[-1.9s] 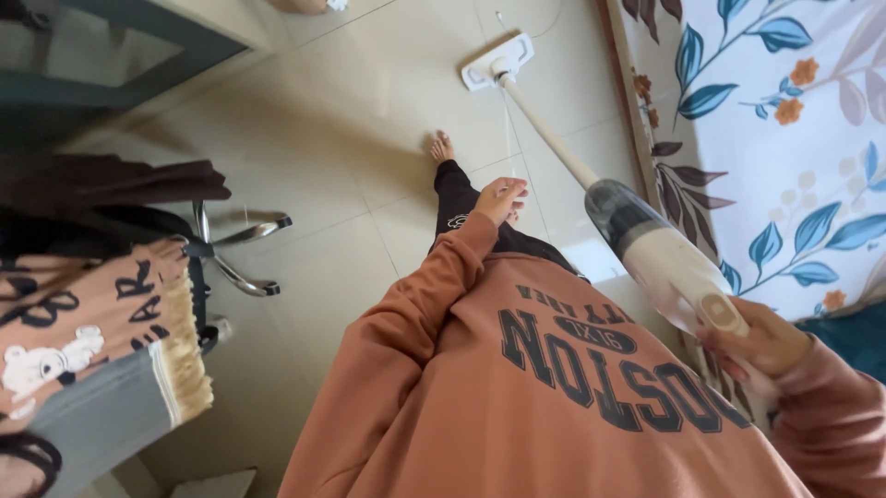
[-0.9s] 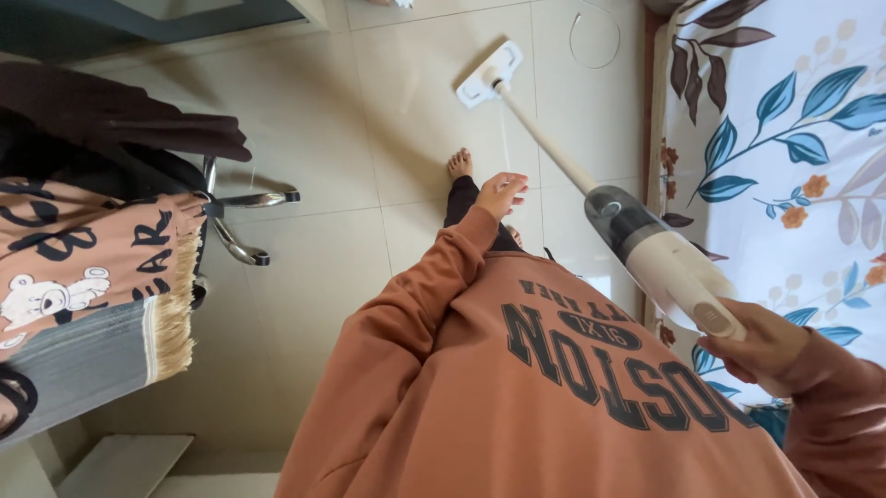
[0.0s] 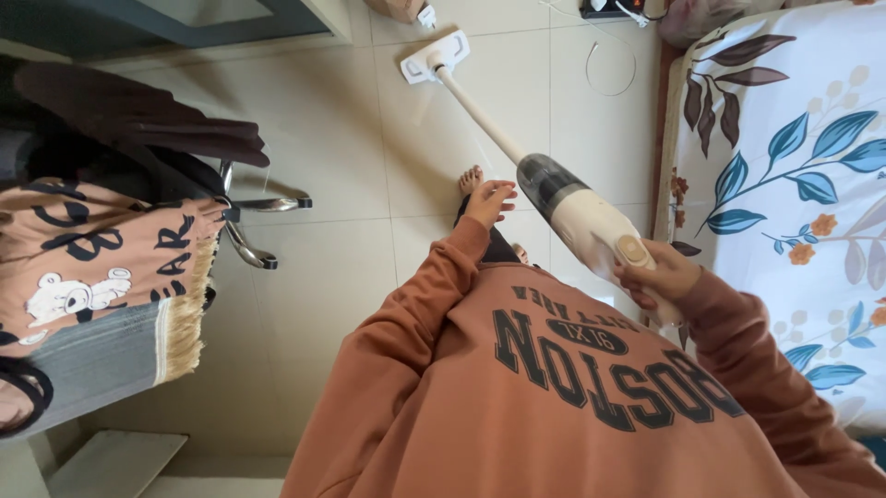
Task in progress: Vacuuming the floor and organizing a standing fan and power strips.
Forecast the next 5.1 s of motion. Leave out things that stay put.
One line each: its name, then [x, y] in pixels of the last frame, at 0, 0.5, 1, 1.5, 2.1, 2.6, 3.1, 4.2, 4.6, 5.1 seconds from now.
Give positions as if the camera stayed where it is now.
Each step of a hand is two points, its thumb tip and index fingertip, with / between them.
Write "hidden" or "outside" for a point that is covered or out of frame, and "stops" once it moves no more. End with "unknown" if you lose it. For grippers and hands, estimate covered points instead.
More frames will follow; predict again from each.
white stick vacuum cleaner: [551, 187] [579, 220] [564, 152] [524, 72] [544, 35] outside outside outside outside outside
left hand: [509, 187]/[514, 186] [513, 186]/[518, 185] [502, 154]/[506, 155] [469, 128]/[477, 130] [485, 96]/[490, 98] outside/[522, 4] outside outside outside outside
right hand: [619, 274]/[624, 279] [654, 305]/[648, 312] [617, 243]/[616, 246] [559, 167]/[562, 175] [595, 113]/[590, 118] outside outside outside outside outside

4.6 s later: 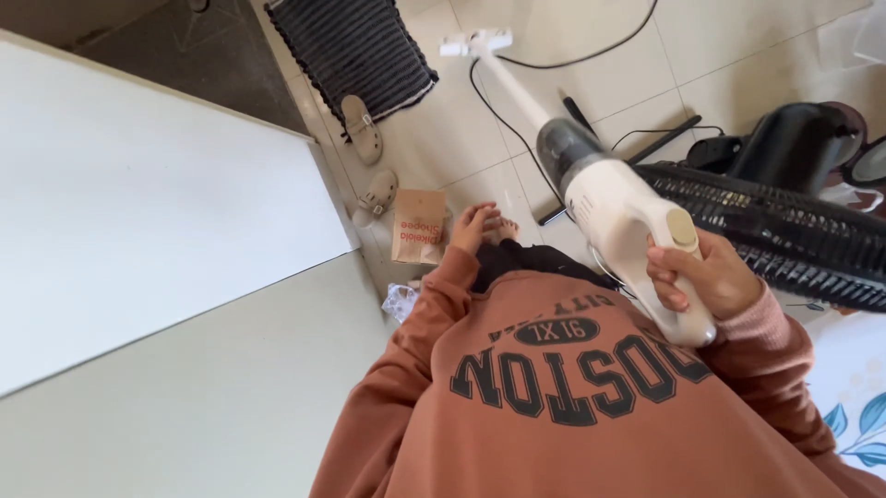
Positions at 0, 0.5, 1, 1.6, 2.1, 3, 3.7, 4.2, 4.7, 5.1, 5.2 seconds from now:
white stick vacuum cleaner: [573, 156] outside outside outside outside outside outside outside outside [423, 49] [421, 55]
left hand: [486, 204]/[493, 201] [467, 75]/[475, 78] outside outside outside outside outside outside outside [336, 54]/[338, 56] [340, 59]/[342, 63]
right hand: [653, 253]/[651, 257] [606, 62]/[605, 68] outside outside outside outside outside outside outside [351, 62]/[359, 75] [351, 71]/[360, 82]

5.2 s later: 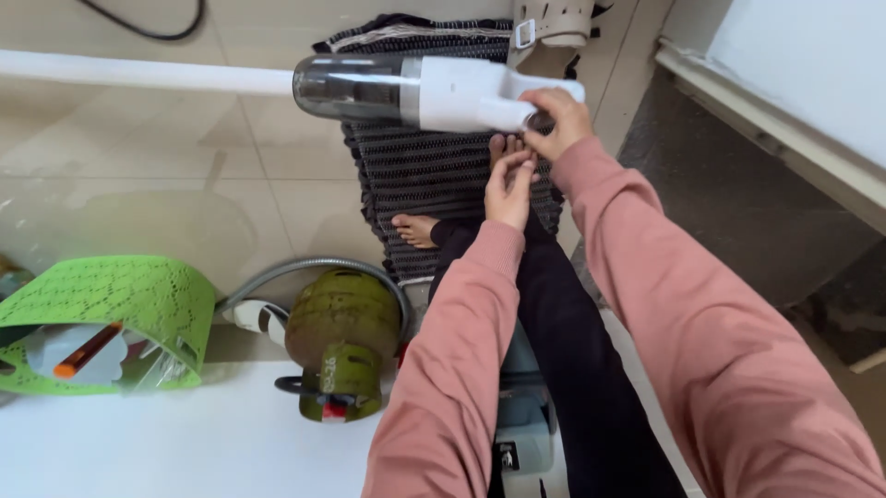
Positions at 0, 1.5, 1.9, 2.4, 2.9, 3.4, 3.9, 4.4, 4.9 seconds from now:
white stick vacuum cleaner: [353, 87] outside stops
left hand: [529, 161]/[528, 153] outside outside unknown

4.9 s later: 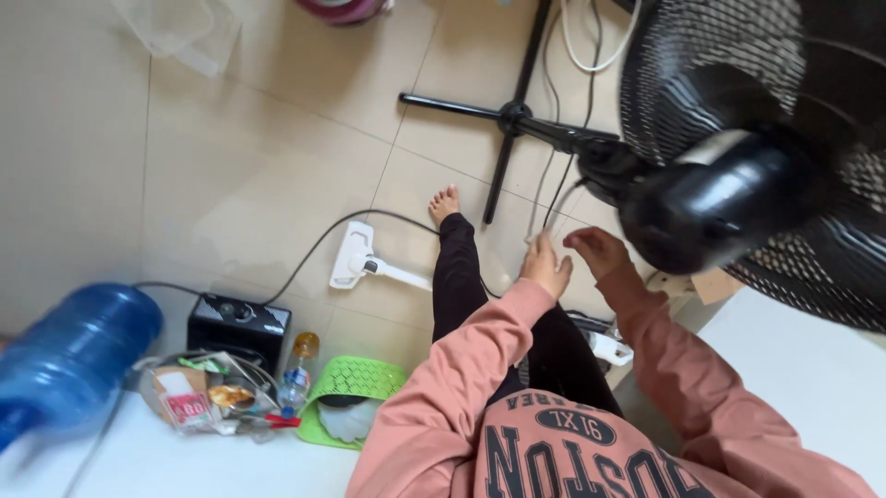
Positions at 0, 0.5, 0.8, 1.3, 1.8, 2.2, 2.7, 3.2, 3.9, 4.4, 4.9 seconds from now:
black fan power cord: [565, 198] [549, 138] [541, 106] [541, 106] [541, 106] [541, 106] [559, 79] [585, 45] [704, 18] [770, 56] [855, 179]
left hand: [570, 256]/[552, 229] [671, 294]/[665, 281] [780, 297]/[774, 287] [828, 161]/[810, 172] [731, 56]/[723, 62] [635, 20]/[619, 22] outside outside [784, 48]/[789, 52] [868, 116]/[863, 116] outside
right hand: [573, 243]/[569, 239] [695, 290]/[689, 284] [801, 302]/[798, 296] [873, 211]/[869, 205] [813, 50]/[810, 46] [678, 4]/outside outside outside [750, 6]/[723, 38] [810, 73]/[788, 69] [842, 124]/[826, 125]

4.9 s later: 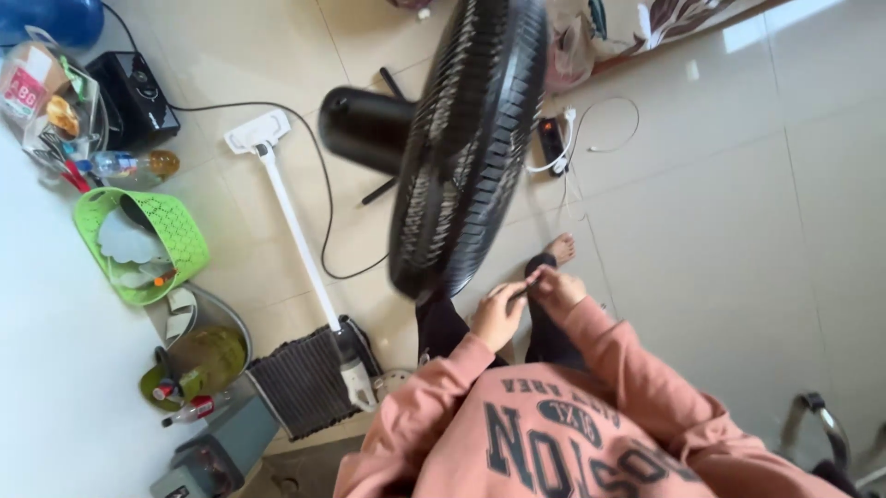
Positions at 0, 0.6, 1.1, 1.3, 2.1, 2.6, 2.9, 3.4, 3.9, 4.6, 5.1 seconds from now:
black fan power cord: [518, 295] [575, 219] [567, 207] [553, 198] [502, 198] [547, 179] [545, 170] [507, 224] [529, 311] [441, 305] [342, 220]
white power cable with plug: [547, 166] [547, 166] [547, 166] [547, 166] [530, 174] [546, 157] [559, 152] [565, 139] [555, 155] hidden hidden
left hand: [521, 297]/[521, 285] [457, 311]/[457, 306] [561, 241]/[550, 223] [553, 223]/[551, 225] [531, 181]/[532, 178] [556, 170]/[551, 172] [554, 171]/[540, 167] [506, 237]/[503, 240] [536, 297]/[540, 296] [406, 328]/[405, 318] [320, 266]/[315, 255]
right hand: [544, 266]/[539, 264] [572, 244]/[572, 243] [576, 216]/[575, 217] [564, 201]/[563, 204] [539, 191]/[539, 182] [550, 181]/[555, 173] [552, 168]/[548, 175] [560, 159]/[568, 147] [558, 285]/[541, 283] [439, 325]/[440, 325] [321, 233]/[317, 233]

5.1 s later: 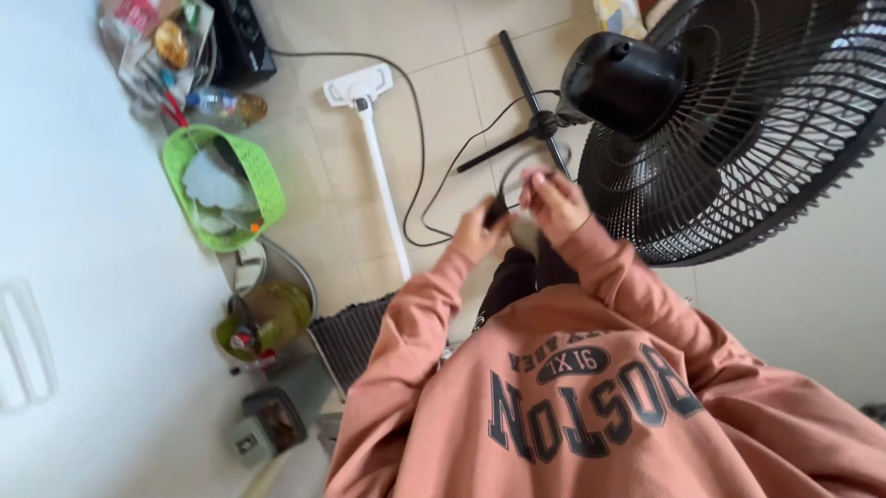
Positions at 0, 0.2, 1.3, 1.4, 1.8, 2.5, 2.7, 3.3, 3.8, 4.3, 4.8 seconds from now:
black standing fan: [699, 118] [699, 118] [676, 106] [676, 105] [714, 114] outside outside outside outside outside outside
black fan power cord: [515, 173] [493, 42] [607, 46] [616, 37] [673, 19] [748, 229] [811, 311] outside outside outside outside
left hand: [515, 213]/[505, 202] [508, 103]/[504, 106] [610, 66]/[612, 70] [617, 62]/[617, 70] [663, 57]/[667, 61] outside outside outside outside outside outside
right hand: [538, 178]/[527, 178] [597, 130]/[578, 129] [573, 96]/[614, 94] [608, 86]/[617, 94] [660, 113]/[641, 111] outside outside outside outside outside outside

